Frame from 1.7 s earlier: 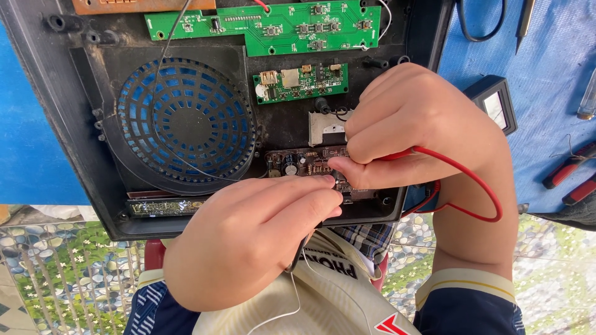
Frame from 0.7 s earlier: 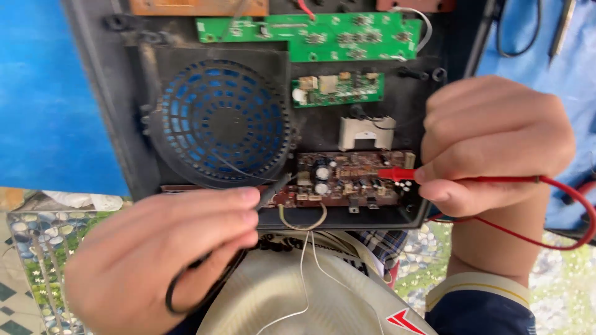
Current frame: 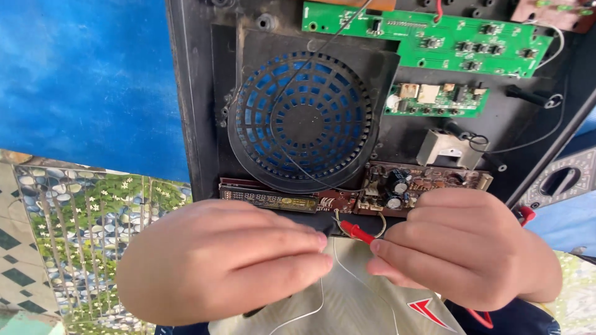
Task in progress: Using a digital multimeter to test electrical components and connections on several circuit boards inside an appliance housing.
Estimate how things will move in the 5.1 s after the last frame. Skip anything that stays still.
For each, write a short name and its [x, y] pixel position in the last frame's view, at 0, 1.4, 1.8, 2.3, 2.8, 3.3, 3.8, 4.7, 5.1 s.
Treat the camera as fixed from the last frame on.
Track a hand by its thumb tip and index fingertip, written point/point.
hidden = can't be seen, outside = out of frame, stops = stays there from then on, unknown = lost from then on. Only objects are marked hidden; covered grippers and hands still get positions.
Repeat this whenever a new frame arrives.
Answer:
red multimeter probe: [371, 240] [429, 226] outside [552, 124] [523, 129] [527, 129] [523, 133] [505, 134] [504, 135]
black multimeter probe: [321, 234] [354, 225] [391, 274] [437, 71] [401, 107] [395, 113] [392, 113] [397, 117] [390, 120]
left hand: [309, 273]/[322, 257] [327, 244]/[356, 239] [345, 267]/[397, 279] [446, 88]/[456, 69] [399, 132]/[420, 128] [395, 124]/[420, 120] [390, 114]/[417, 113] [407, 117]/[407, 128] [360, 99]/[393, 129]
right hand: [369, 269]/[384, 245] [441, 244]/[443, 226] outside/[594, 109] [557, 127]/[557, 115] [525, 115]/[534, 129] [519, 119]/[536, 134] [524, 118]/[531, 129] [482, 134]/[514, 137] [484, 135]/[514, 137]

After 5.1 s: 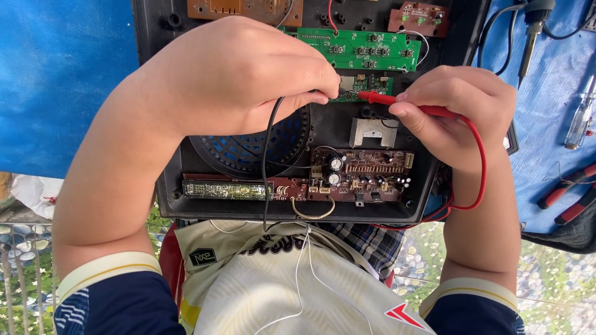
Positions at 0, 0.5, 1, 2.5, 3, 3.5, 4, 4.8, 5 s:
black multimeter probe: [311, 92] [311, 97] [311, 96] [310, 101] [310, 101] [310, 100] [309, 101] [309, 107] [309, 107]
left hand: [288, 80]/[314, 97] [293, 84]/[317, 99] [296, 86]/[322, 96] [294, 95]/[322, 98] [293, 94]/[323, 98] [302, 98]/[320, 98] [297, 95]/[322, 98] [297, 105]/[326, 104] [294, 106]/[327, 103]
right hand: [390, 106]/[412, 106] [391, 102]/[412, 104] [388, 105]/[410, 105] [389, 105]/[410, 105] [389, 105]/[411, 105] [389, 106]/[410, 104] [389, 106]/[410, 106] [403, 96]/[423, 109] [401, 96]/[419, 107]

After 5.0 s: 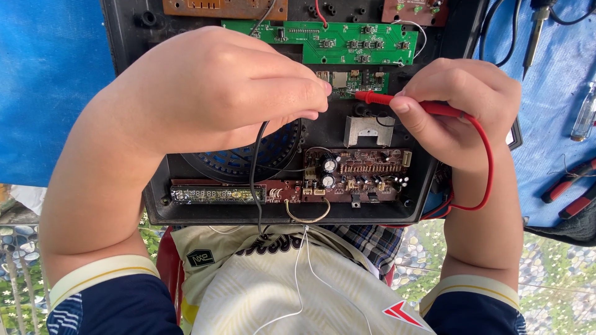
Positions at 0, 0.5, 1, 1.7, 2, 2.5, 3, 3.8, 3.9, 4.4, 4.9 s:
red multimeter probe: [406, 104] [405, 103] [405, 104] [405, 104] [405, 105] [405, 105] [405, 104] [406, 105] [405, 105] [451, 137] [442, 187]
black multimeter probe: [296, 110] [295, 108] [295, 109] [296, 109] [296, 109] [295, 109] [295, 109] [296, 109] [296, 109] [343, 124] [334, 172]
left hand: [281, 108]/[315, 106] [286, 97]/[311, 106] [278, 100]/[313, 104] [279, 103]/[314, 104] [279, 104]/[314, 104] [279, 104]/[313, 104] [281, 103]/[314, 104] [279, 97]/[313, 104] [279, 97]/[314, 104] [310, 145]/[326, 135] [330, 235]/[340, 218]
right hand: [395, 95]/[415, 106] [394, 95]/[415, 107] [394, 96]/[413, 106] [394, 96]/[412, 106] [394, 96]/[412, 106] [393, 95]/[411, 106] [392, 96]/[411, 107] [391, 97]/[412, 106] [391, 98]/[413, 106] [445, 122]/[453, 129] [424, 177]/[445, 186]

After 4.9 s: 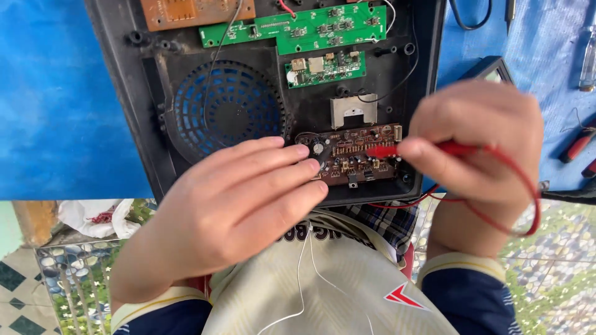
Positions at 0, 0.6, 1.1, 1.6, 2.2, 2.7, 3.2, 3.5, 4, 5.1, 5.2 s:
red multimeter probe: [419, 150] [397, 165] [392, 161] [390, 161] [389, 162] [386, 174] [389, 166] stops
black multimeter probe: [311, 149] [317, 187] [322, 201] stops
left hand: [311, 206]/[320, 190] [335, 183]/[331, 166] [327, 193]/[337, 182] [326, 182]/[332, 178] [334, 181]/[337, 173] stops
right hand: [398, 142]/[424, 150] [404, 143]/[408, 165] [394, 139]/[406, 164] [393, 139]/[407, 165] [387, 143]/[404, 165] [371, 162]/[396, 177] [383, 151]/[400, 170] [382, 151]/[400, 170] [386, 150]/[403, 168] stops

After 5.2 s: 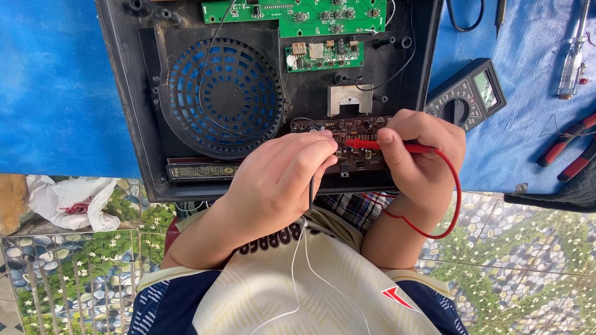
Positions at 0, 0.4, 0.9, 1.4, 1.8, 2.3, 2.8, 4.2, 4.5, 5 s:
right hand: [382, 126]/[398, 150] [381, 126]/[398, 150] [381, 127]/[396, 150] [380, 127]/[395, 149] [387, 126]/[401, 150] [389, 120]/[401, 147] [386, 123]/[399, 149] [392, 115]/[403, 146] [397, 117]/[406, 148] [400, 113]/[413, 147]

